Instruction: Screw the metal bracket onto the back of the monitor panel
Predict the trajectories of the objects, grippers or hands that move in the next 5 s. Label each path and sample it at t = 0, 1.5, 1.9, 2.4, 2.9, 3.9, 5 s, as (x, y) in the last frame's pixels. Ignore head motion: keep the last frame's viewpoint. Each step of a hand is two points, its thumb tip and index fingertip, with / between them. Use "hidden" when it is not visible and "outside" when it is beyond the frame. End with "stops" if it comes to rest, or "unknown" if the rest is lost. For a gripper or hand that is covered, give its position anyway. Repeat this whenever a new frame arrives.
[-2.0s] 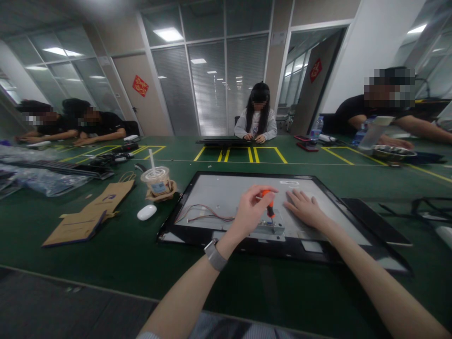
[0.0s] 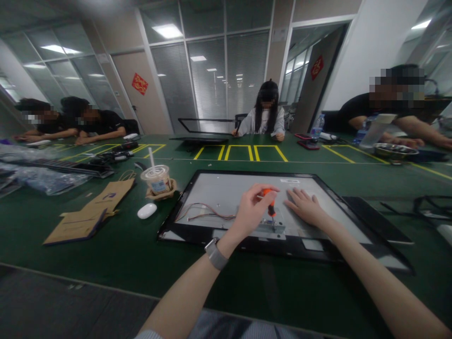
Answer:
left hand: (274, 193)/(280, 193) (265, 187)/(276, 187) (263, 186)/(272, 181) (272, 191)/(276, 186) (263, 188)/(274, 183) (270, 191)/(275, 189) (266, 188)/(270, 179)

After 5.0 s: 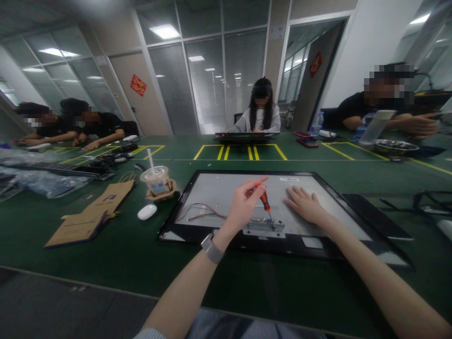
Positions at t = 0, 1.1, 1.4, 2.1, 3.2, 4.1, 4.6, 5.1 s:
left hand: (265, 186)/(268, 178) (271, 193)/(272, 188) (272, 194)/(272, 190) (262, 185)/(269, 178) (267, 188)/(271, 187) (268, 190)/(273, 182) (262, 185)/(273, 185) (267, 188)/(272, 189)

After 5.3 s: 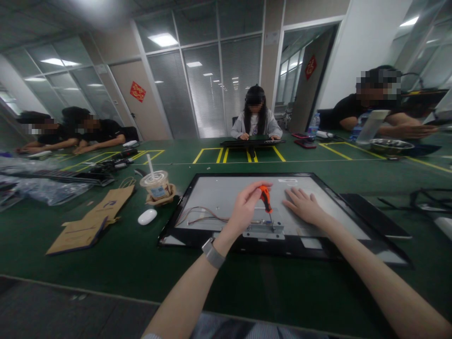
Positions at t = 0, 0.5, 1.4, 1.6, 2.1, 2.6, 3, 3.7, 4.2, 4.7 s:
left hand: (261, 189)/(272, 186) (268, 193)/(271, 189) (273, 198)/(270, 191) (265, 191)/(265, 186) (265, 192)/(270, 190) (263, 190)/(270, 188) (263, 189)/(270, 189) (257, 186)/(270, 188) (265, 191)/(269, 183) (271, 198)/(268, 188)

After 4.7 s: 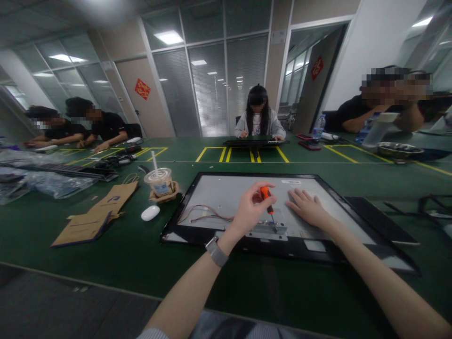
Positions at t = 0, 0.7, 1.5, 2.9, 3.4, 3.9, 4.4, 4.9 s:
left hand: (275, 198)/(273, 188) (267, 190)/(270, 187) (266, 189)/(273, 182) (271, 193)/(276, 192) (275, 196)/(278, 191) (279, 198)/(281, 193) (274, 195)/(280, 189) (270, 193)/(279, 187)

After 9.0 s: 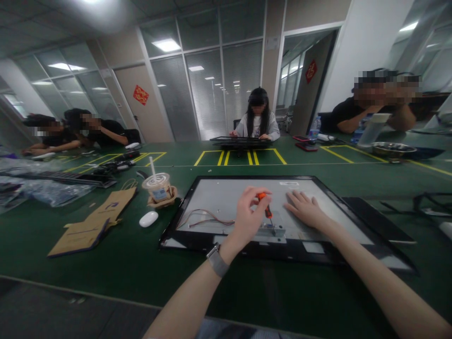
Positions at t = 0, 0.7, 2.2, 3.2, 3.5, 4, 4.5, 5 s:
orange and black screwdriver: (268, 212) (264, 210) (271, 214) (266, 211) (268, 212) (285, 223) (274, 217) (263, 211)
left hand: (270, 197)/(271, 196) (261, 191)/(266, 211) (264, 195)/(276, 210) (258, 192)/(270, 204) (262, 193)/(273, 206) (290, 210)/(299, 226) (273, 200)/(287, 214) (254, 188)/(261, 196)

